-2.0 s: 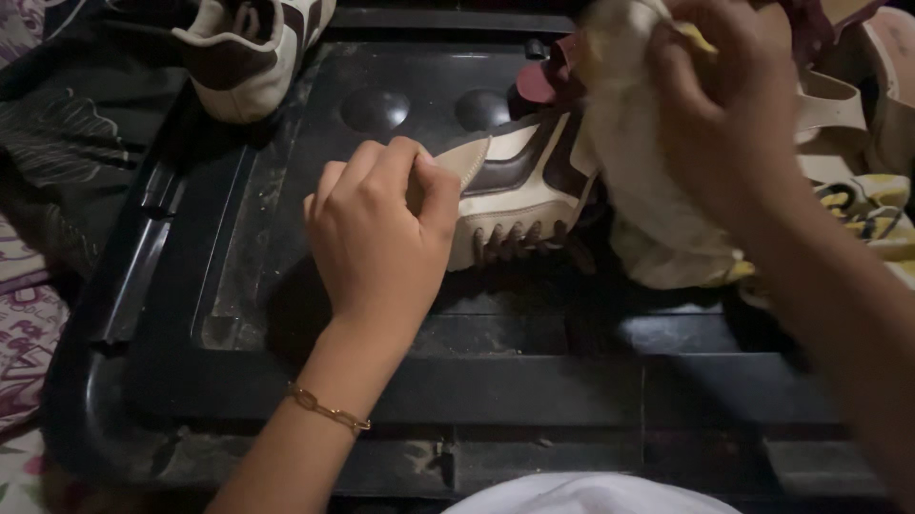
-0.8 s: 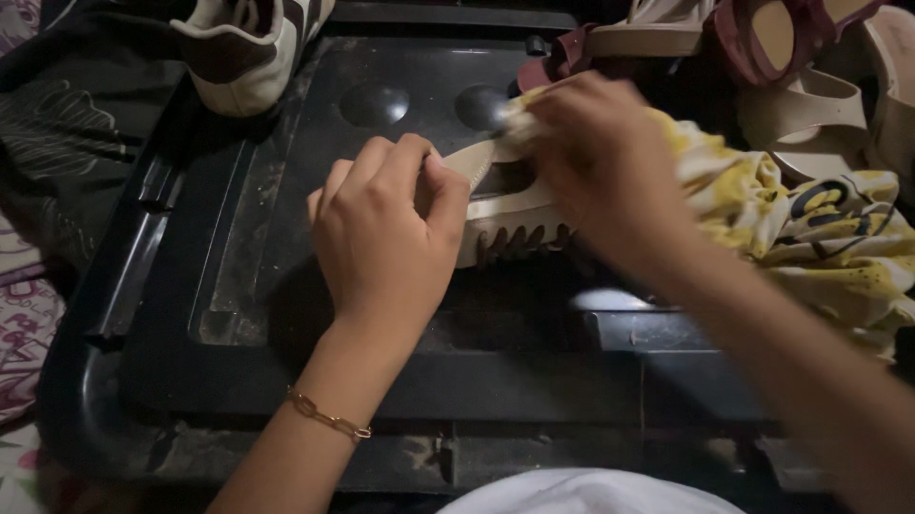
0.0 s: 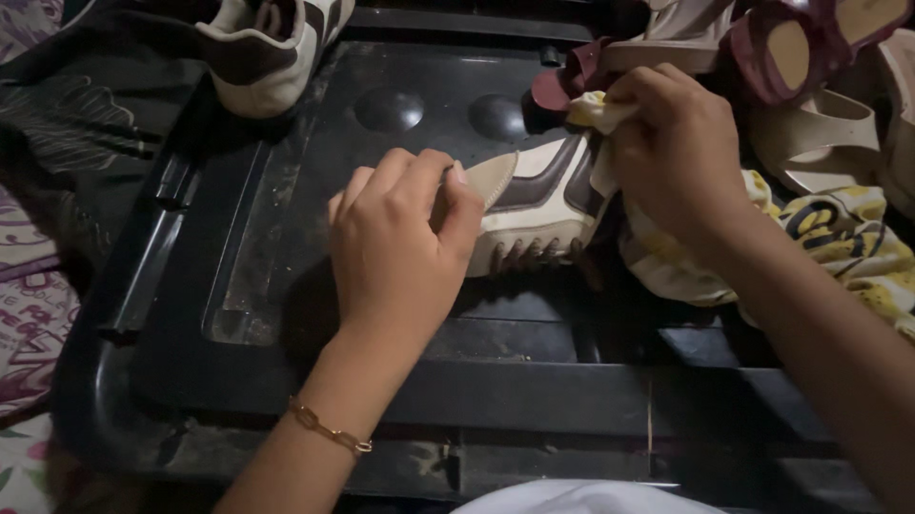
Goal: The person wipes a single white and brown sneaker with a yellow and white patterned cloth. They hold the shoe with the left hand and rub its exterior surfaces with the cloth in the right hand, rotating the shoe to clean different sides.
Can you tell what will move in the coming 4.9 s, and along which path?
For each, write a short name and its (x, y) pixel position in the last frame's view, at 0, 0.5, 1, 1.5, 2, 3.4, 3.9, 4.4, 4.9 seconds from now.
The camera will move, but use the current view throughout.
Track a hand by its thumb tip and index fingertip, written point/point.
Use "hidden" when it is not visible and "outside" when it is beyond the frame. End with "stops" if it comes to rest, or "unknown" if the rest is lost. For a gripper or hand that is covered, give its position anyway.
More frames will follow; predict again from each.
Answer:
white and brown sneaker: (512, 207) (495, 219) (510, 203) (486, 232) (492, 216) (501, 200) (456, 217) (485, 195) (492, 194)
yellow and white patterned cloth: (765, 228) (728, 224) (723, 240) (730, 216) (680, 271) (722, 260) (715, 220) (738, 222) (725, 225)
left hand: (459, 175)/(450, 181) (462, 180)/(450, 179) (457, 177)/(454, 167) (482, 220)/(462, 178) (488, 218)/(462, 173) (488, 242)/(454, 167) (406, 148)/(443, 152) (384, 134)/(424, 146) (443, 140)/(458, 131)
right hand: (622, 123)/(610, 97) (535, 184)/(497, 154) (629, 124)/(626, 110) (464, 147)/(485, 133) (555, 125)/(564, 116) (637, 130)/(629, 105) (492, 171)/(478, 159) (576, 192)/(549, 173) (542, 174)/(517, 142)

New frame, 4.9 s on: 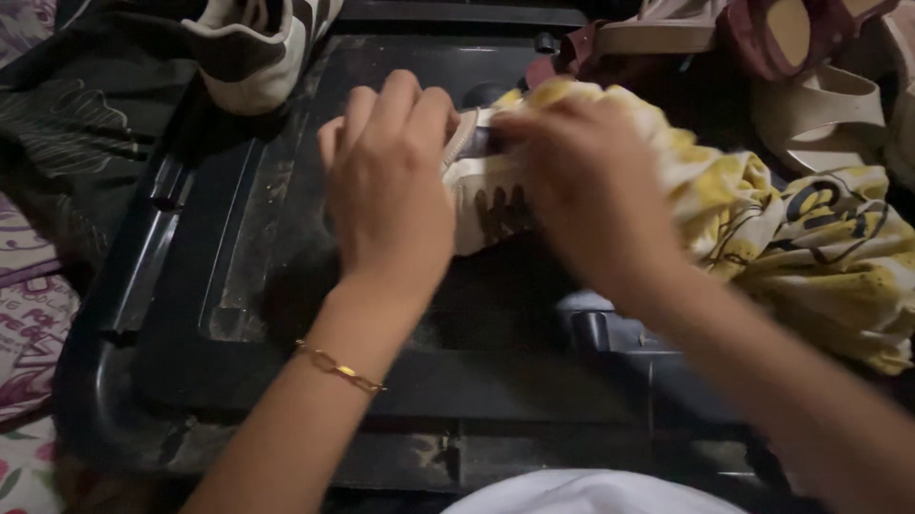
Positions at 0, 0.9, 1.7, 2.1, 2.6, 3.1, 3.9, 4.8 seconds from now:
white and brown sneaker: (483, 183) (466, 200) (486, 174) (495, 167) (495, 185) (504, 159) (555, 158) (472, 118)
yellow and white patterned cloth: (722, 207) (714, 211) (714, 213) (694, 230) (711, 201) (702, 228) (753, 226) (690, 197)
left hand: (431, 129)/(447, 119) (482, 260)/(426, 103) (454, 250)/(458, 122) (470, 246)/(460, 120) (459, 242)/(474, 139) (495, 252)/(469, 117) (510, 136)/(524, 187) (448, 121)/(476, 153)
right hand: (534, 162)/(508, 129) (480, 188)/(468, 140) (510, 173)/(508, 147) (586, 73)/(588, 55) (523, 134)/(514, 95) (611, 89)/(606, 102) (676, 26)/(635, 8) (567, 267)/(507, 219)

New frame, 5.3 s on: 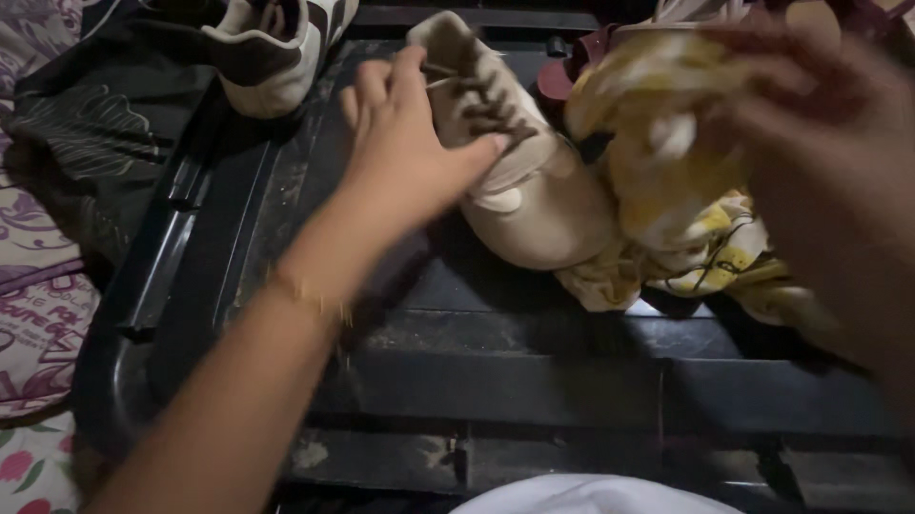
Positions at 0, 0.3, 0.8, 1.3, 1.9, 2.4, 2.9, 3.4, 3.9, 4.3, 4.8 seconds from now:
white and brown sneaker: (508, 157) (496, 164) (465, 177) (489, 171) (445, 200) (491, 184) (457, 199) (428, 212) (427, 220) (427, 227) (426, 235)
yellow and white patterned cloth: (686, 193) (632, 177) (718, 189) (713, 190) (691, 195) (600, 179) (636, 213) (642, 213) (639, 193) (630, 205) (661, 199)
left hand: (503, 149)/(420, 63) (487, 118)/(445, 90) (410, 163)/(349, 128) (462, 242)/(388, 119) (487, 223)/(423, 154) (494, 266)/(425, 148) (453, 233)/(433, 181) (487, 265)/(427, 158) (481, 254)/(422, 162) (458, 247)/(420, 176) (477, 257)/(420, 169)
right hand: (700, 119)/(693, 28) (599, 117)/(584, 74) (611, 266)/(600, 225) (627, 57)/(622, 42) (468, 147)/(455, 131) outside (378, 250)/(414, 194) (438, 134)/(451, 171) (368, 207)/(359, 167) (392, 222)/(386, 169) (418, 189)/(420, 141)

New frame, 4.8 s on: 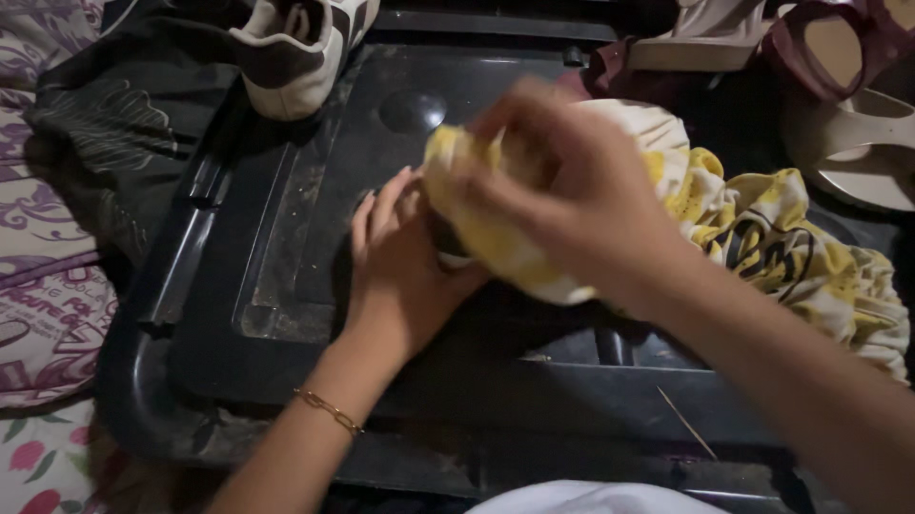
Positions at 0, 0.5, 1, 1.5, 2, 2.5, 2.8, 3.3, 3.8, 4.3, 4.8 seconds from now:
white and brown sneaker: (446, 240) (453, 231) (497, 191) (431, 227) (483, 200) (497, 199) (478, 220) (495, 215) (491, 180) (453, 238) (539, 207)
yellow and white patterned cloth: (693, 214) (688, 223) (735, 229) (688, 231) (761, 198) (696, 212) (730, 201) (774, 206) (761, 231) (730, 232) (819, 219)
left hand: (497, 263)/(442, 175) (498, 264)/(433, 166) (458, 266)/(403, 176) (398, 206)/(388, 168) (395, 210)/(391, 170) (413, 234)/(397, 169) (414, 230)/(400, 172) (435, 218)/(414, 175) (433, 196)/(417, 198) (480, 223)/(471, 227) (495, 210)/(487, 221)
right hand: (450, 196)/(453, 149) (488, 247)/(504, 236) (734, 19)/outside (453, 212)/(450, 142) (622, 199)/(628, 160) (582, 62)/(586, 47) (459, 135)/(446, 137) (574, 150)/(547, 139) (695, 237)/(696, 125) (488, 256)/(460, 207) (642, 167)/(624, 122)

